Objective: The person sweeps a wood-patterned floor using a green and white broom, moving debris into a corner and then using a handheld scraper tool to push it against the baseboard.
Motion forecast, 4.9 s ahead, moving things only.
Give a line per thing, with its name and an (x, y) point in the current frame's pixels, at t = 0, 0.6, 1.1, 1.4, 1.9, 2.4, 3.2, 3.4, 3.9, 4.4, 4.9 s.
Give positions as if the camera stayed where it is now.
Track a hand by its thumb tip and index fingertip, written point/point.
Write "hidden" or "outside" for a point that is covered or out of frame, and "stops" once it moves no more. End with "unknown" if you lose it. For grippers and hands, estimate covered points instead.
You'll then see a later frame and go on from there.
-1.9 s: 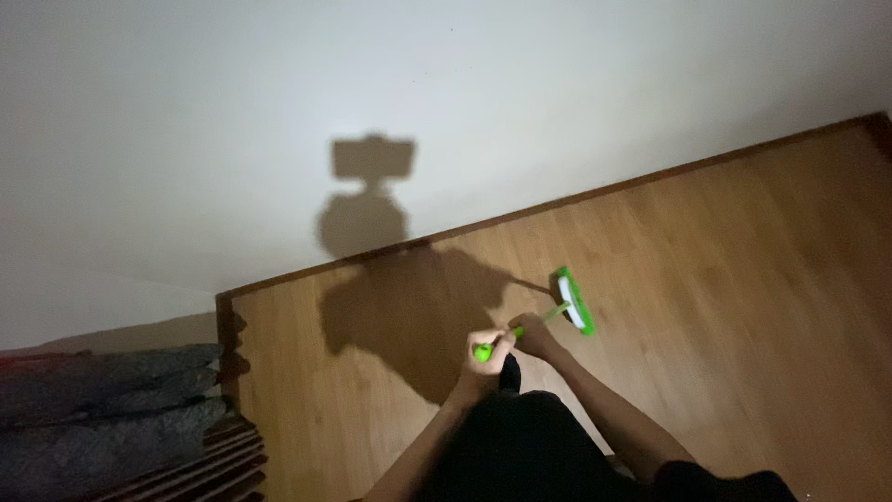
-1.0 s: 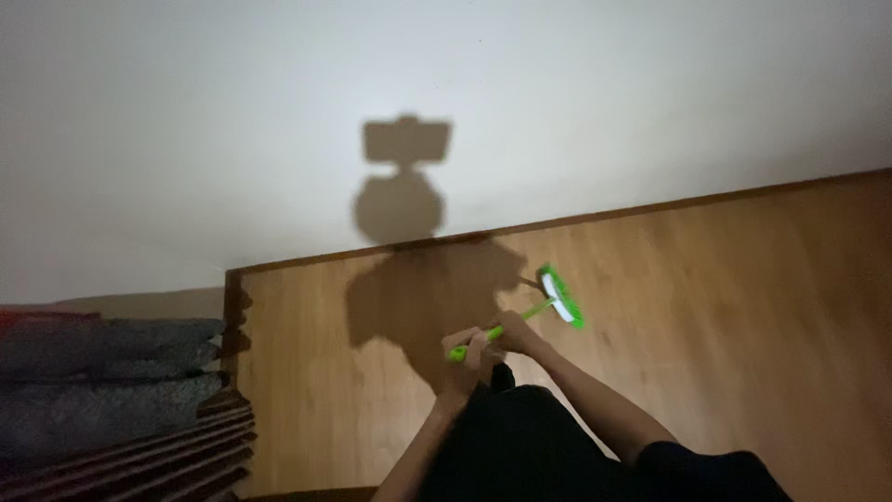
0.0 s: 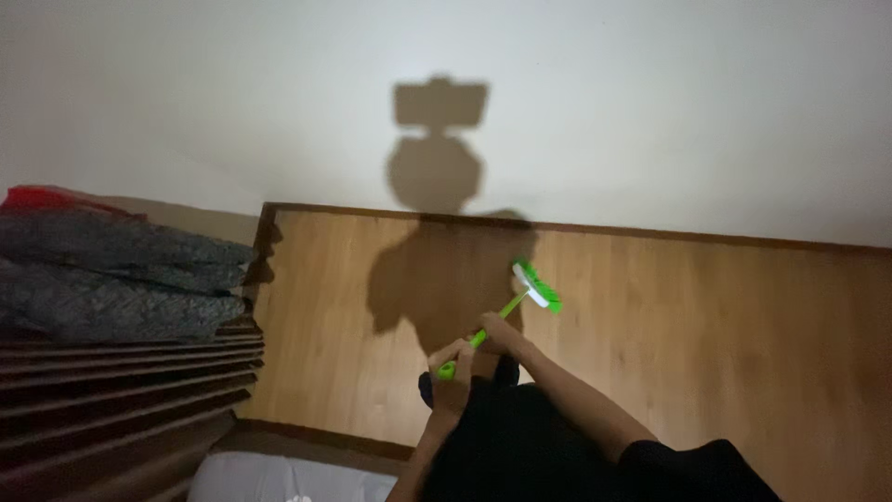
green and white broom: (503, 312) (494, 298) (486, 308) (459, 327) (451, 363) (482, 390) (524, 423) (528, 408) (571, 438) (572, 411) (586, 450)
left hand: (467, 347)/(464, 362) (466, 340)/(467, 356) (457, 358)/(460, 369) (427, 373)/(432, 387) (391, 399)/(390, 416) (442, 416)/(431, 429) (510, 416)/(511, 421) (517, 414)/(520, 409) (551, 412)/(551, 412) (575, 403)/(570, 408) (582, 403)/(578, 406)
right hand: (465, 344)/(471, 335) (468, 334)/(476, 333) (467, 348)/(467, 337) (443, 360)/(445, 348) (421, 377)/(424, 371) (450, 387)/(453, 375) (494, 388)/(495, 388) (492, 378)/(494, 375) (531, 395)/(534, 393) (535, 378)/(537, 374) (554, 400)/(548, 392)

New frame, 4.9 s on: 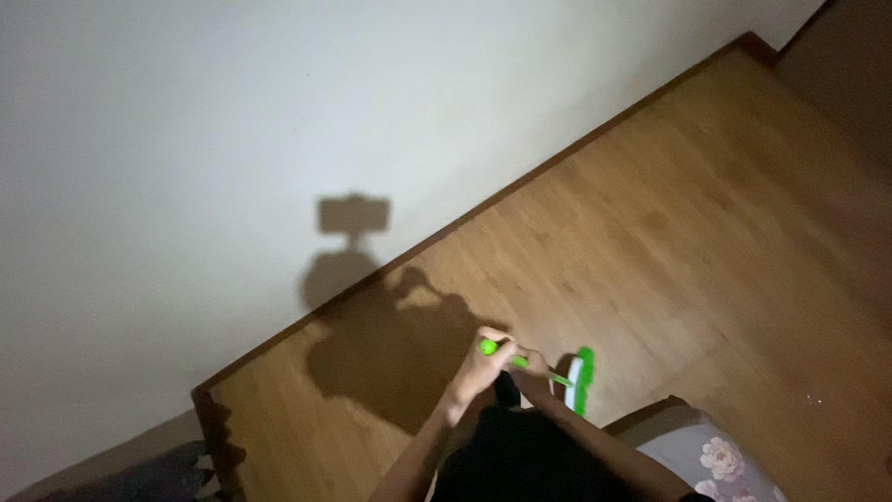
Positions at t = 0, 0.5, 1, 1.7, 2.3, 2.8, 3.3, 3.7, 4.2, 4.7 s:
green and white broom: (551, 375) (557, 364) (504, 354) (507, 398) (500, 434) (467, 446) (456, 454) (453, 451) (470, 453) (474, 475)
left hand: (514, 341)/(515, 346) (498, 327)/(486, 347) (474, 333)/(479, 342) (458, 383)/(461, 392) (470, 413)/(474, 425) (429, 456)/(435, 447) (421, 435)/(421, 448) (422, 439)/(430, 447) (433, 410)/(424, 433) (426, 451)/(417, 472)
right hand: (508, 357)/(501, 354) (505, 356)/(508, 349) (469, 341)/(470, 344) (461, 390)/(464, 387) (469, 408)/(470, 407) (443, 427)/(445, 419) (423, 433)/(427, 420) (423, 423)/(426, 417) (427, 422)/(435, 419) (436, 436)/(439, 433)

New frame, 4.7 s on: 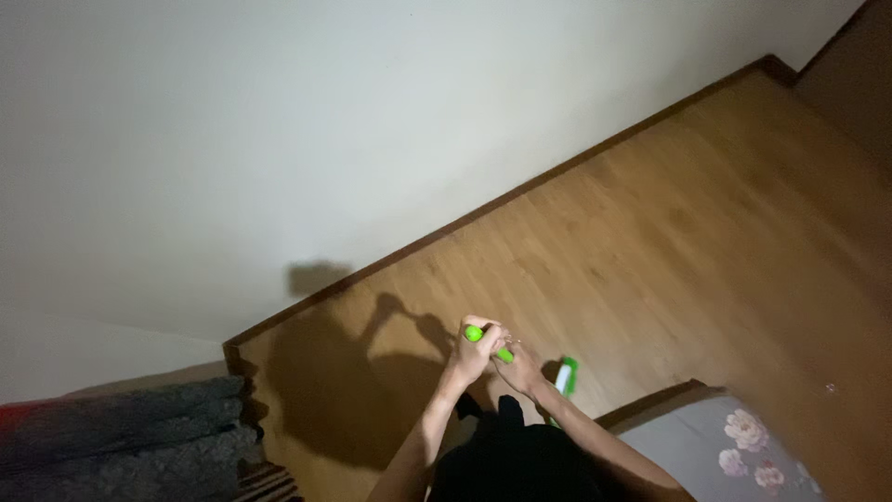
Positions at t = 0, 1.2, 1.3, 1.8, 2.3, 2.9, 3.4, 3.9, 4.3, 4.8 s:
green and white broom: (532, 375) (534, 383) (506, 369) (538, 390) (489, 361) (461, 359) (455, 364) (428, 377) (451, 379) (373, 413)
left hand: (500, 331)/(491, 350) (493, 377)/(500, 387) (480, 370)/(484, 374) (479, 364)/(477, 382) (447, 362)/(446, 379) (402, 399)/(411, 416) (416, 405)/(406, 396) (375, 402)/(384, 420) (380, 420)/(394, 434) (339, 466)/(347, 478)
right hand: (489, 355)/(490, 356) (488, 386)/(482, 379) (465, 378)/(471, 380) (486, 382)/(486, 386) (453, 370)/(456, 371) (435, 397)/(438, 389) (430, 393)/(434, 388) (407, 405)/(402, 398) (425, 415)/(431, 408) (367, 450)/(359, 439)

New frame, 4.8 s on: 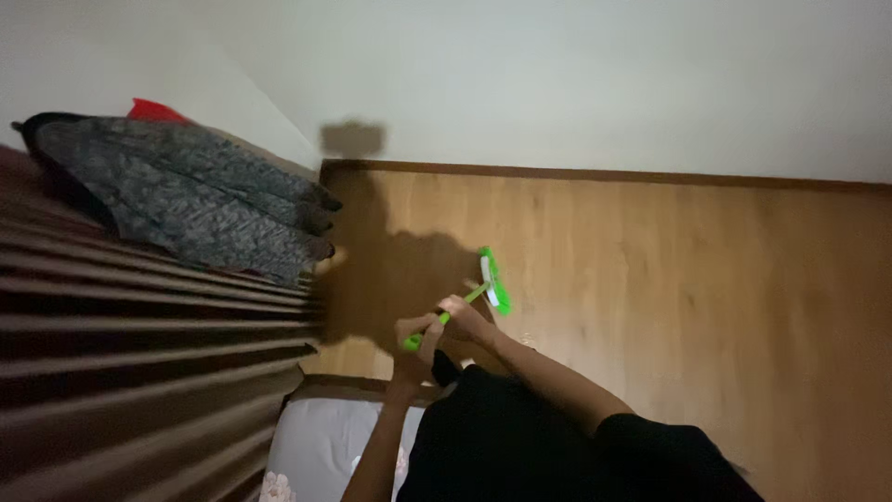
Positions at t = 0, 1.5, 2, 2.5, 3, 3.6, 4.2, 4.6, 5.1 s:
green and white broom: (464, 300) (437, 310) (463, 319) (472, 316) (477, 320) (430, 291) (390, 292) (391, 303) (395, 282)
left hand: (429, 326)/(430, 339) (406, 317)/(405, 315) (428, 302)/(431, 307) (472, 288)/(464, 302) (468, 298)/(467, 310) (435, 267)/(433, 279) (370, 304)/(343, 252) (412, 299)/(408, 305) (419, 268)/(409, 284)
right hand: (433, 324)/(431, 311) (410, 309)/(410, 306) (434, 307)/(440, 301) (463, 283)/(464, 288) (464, 298)/(468, 290) (418, 273)/(425, 266) (376, 282)/(378, 262) (402, 285)/(409, 287) (415, 255)/(415, 259)

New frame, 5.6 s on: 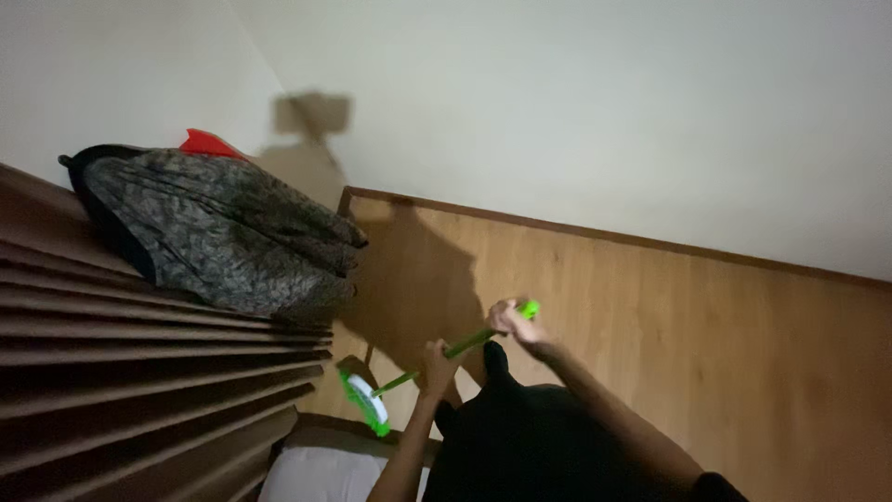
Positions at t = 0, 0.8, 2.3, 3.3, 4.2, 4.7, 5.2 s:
green and white broom: (425, 368) (438, 349) (418, 321) (434, 307) (451, 315) (425, 326) (441, 327)
left hand: (470, 345)/(447, 349) (480, 324)/(466, 336) (464, 324)/(454, 322) (470, 321)/(459, 322) (482, 310)/(473, 314) (463, 315)/(457, 321) (471, 326)/(471, 321)
right hand: (497, 304)/(507, 324) (504, 291)/(508, 305) (502, 298)/(496, 315) (490, 311)/(477, 326) (489, 289)/(490, 312) (473, 304)/(468, 318) (481, 333)/(478, 345)

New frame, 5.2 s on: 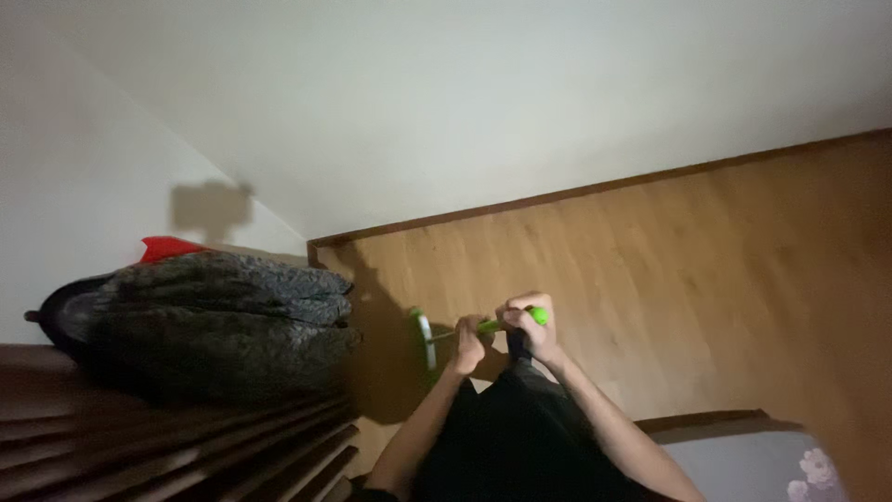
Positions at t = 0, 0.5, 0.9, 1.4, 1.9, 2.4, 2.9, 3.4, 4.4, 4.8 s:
green and white broom: (467, 330) (458, 340) (449, 351) (461, 324) (460, 337) (463, 335) (501, 302) (530, 333) (546, 320) (526, 401)
left hand: (490, 320)/(488, 315) (484, 330)/(482, 323) (472, 334)/(462, 324) (489, 319)/(484, 310) (480, 322)/(476, 325) (487, 311)/(481, 318) (509, 286)/(509, 303) (545, 314)/(540, 319) (567, 319)/(554, 324) (535, 374)/(535, 383)
right hand: (511, 319)/(512, 331) (479, 331)/(476, 330) (497, 309)/(495, 309) (492, 311)/(494, 307) (481, 316)/(480, 312) (503, 286)/(509, 291) (536, 270)/(530, 278) (549, 319)/(551, 310) (593, 313)/(594, 319) (561, 386)/(558, 387)

